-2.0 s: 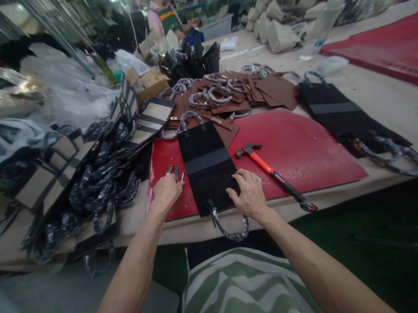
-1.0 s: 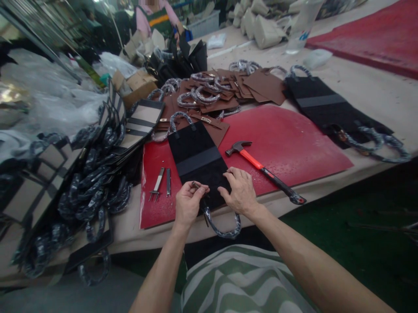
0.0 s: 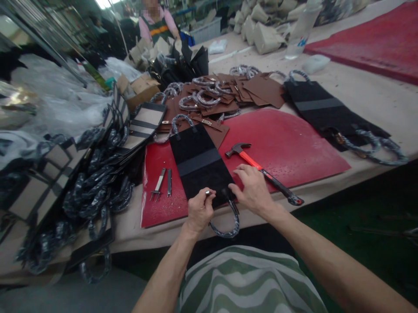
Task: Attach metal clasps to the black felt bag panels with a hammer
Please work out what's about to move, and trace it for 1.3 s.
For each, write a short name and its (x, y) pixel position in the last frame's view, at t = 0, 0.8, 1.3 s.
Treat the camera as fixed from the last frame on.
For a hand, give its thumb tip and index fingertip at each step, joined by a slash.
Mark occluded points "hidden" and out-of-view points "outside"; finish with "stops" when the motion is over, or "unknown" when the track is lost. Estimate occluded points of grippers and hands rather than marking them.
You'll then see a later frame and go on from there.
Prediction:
claw hammer with orange and black handle: (259, 169) (275, 161) hidden
right hand: (233, 183)/(235, 172) (258, 185)/(264, 194) unknown

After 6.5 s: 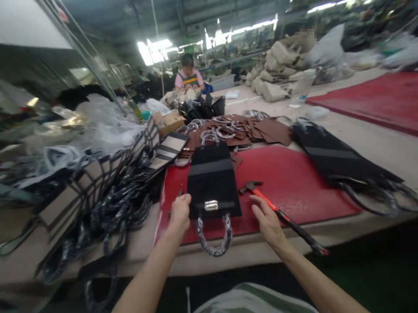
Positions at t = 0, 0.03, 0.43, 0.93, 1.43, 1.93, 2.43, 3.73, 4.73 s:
black felt bag panel with grey stripe: (212, 170) (218, 178) (220, 183) (223, 183) stops
claw hammer with orange and black handle: (274, 209) (274, 209) (278, 210) (287, 202) stops
two-pronged metal punch: (176, 204) (176, 204) (176, 204) (176, 204) (176, 204) (176, 200) (177, 202) (200, 220) (204, 221)
left hand: (190, 194)/(190, 196) (198, 199)/(197, 201) (202, 209)/(203, 207) (204, 215)/(205, 210) (165, 213)/(167, 211) (178, 206)/(173, 211) (183, 205)/(180, 205) (210, 222)/(208, 219) (211, 222)/(212, 219)
right hand: (252, 205)/(247, 198) (256, 205)/(251, 197) (261, 202)/(258, 196) (262, 205)/(260, 195) (237, 226)/(237, 208) (235, 225)/(235, 207) (235, 228)/(234, 207) (234, 229)/(233, 208) unknown

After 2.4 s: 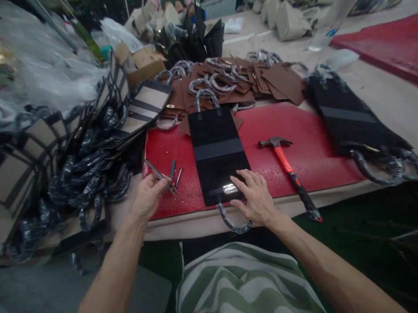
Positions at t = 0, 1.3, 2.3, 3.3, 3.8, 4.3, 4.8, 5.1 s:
claw hammer with orange and black handle: (291, 172) (291, 172) (291, 172) (289, 170) (311, 152) (293, 170) (285, 178) (291, 179)
two-pronged metal punch: (160, 177) (192, 196) (196, 198) (206, 193) (211, 187) (210, 188) (209, 190) (208, 193)
left hand: (169, 179)/(166, 177) (203, 197)/(201, 193) (205, 197)/(206, 194) (210, 195)/(213, 189) stops

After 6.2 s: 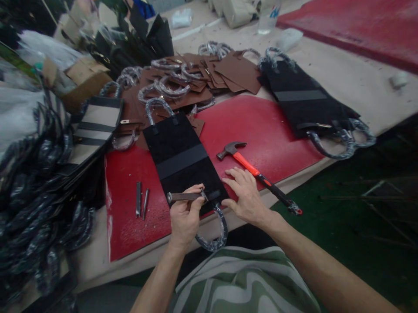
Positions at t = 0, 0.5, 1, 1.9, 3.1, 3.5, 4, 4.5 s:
two-pronged metal punch: (186, 197) (193, 194) (182, 193) (179, 193) (188, 191) stops
left hand: (201, 196)/(202, 190) (206, 194)/(207, 189) (195, 195)/(197, 190) (192, 195)/(195, 189) (200, 194)/(203, 188) stops
right hand: (221, 199)/(222, 179) (223, 197)/(219, 182) (226, 198)/(223, 186) (209, 198)/(215, 199) (211, 201)/(213, 201) (213, 202)/(214, 201) (213, 203)/(215, 203) (213, 203)/(217, 203)

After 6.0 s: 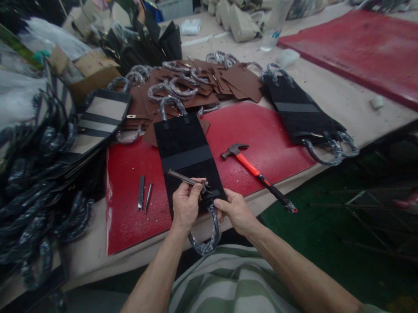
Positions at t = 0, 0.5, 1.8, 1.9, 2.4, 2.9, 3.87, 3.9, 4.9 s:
black felt bag panel with grey stripe: (187, 159) (184, 158) (182, 160) (182, 161) (178, 162) (176, 165) (177, 170) stops
two-pronged metal punch: (188, 180) (183, 171) (154, 167) (142, 167) (137, 181) (142, 190) (183, 172) stops
left hand: (201, 182)/(202, 180) (195, 173)/(198, 173) (166, 167)/(170, 168) (154, 165)/(159, 167) (146, 177)/(154, 178) (152, 188)/(160, 187) (191, 172)/(194, 175) stops
right hand: (214, 201)/(216, 201) (212, 198)/(213, 201) (213, 199)/(212, 200) (213, 200)/(213, 200) (212, 201)/(213, 201) (209, 202)/(213, 205) (210, 200)/(210, 204) (210, 200)/(210, 204) (207, 194)/(206, 198)

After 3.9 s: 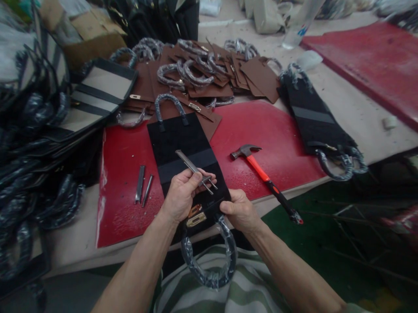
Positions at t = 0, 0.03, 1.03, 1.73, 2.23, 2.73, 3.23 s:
black felt bag panel with grey stripe: (186, 166) (186, 166) (186, 164) (182, 161) (180, 161) stops
two-pronged metal punch: (195, 170) (195, 169) (196, 168) (189, 166) (188, 165) (187, 165) (186, 173)
left hand: (205, 172)/(205, 174) (205, 171)/(205, 174) (205, 168)/(205, 173) (194, 166)/(199, 169) (196, 167)/(199, 169) (199, 171)/(202, 171) (201, 180)/(203, 176)
right hand: (221, 205)/(218, 208) (221, 205)/(218, 208) (218, 198)/(214, 200) (215, 189)/(211, 191) (214, 188)/(210, 191) (213, 187)/(214, 194) (216, 190)/(215, 196)

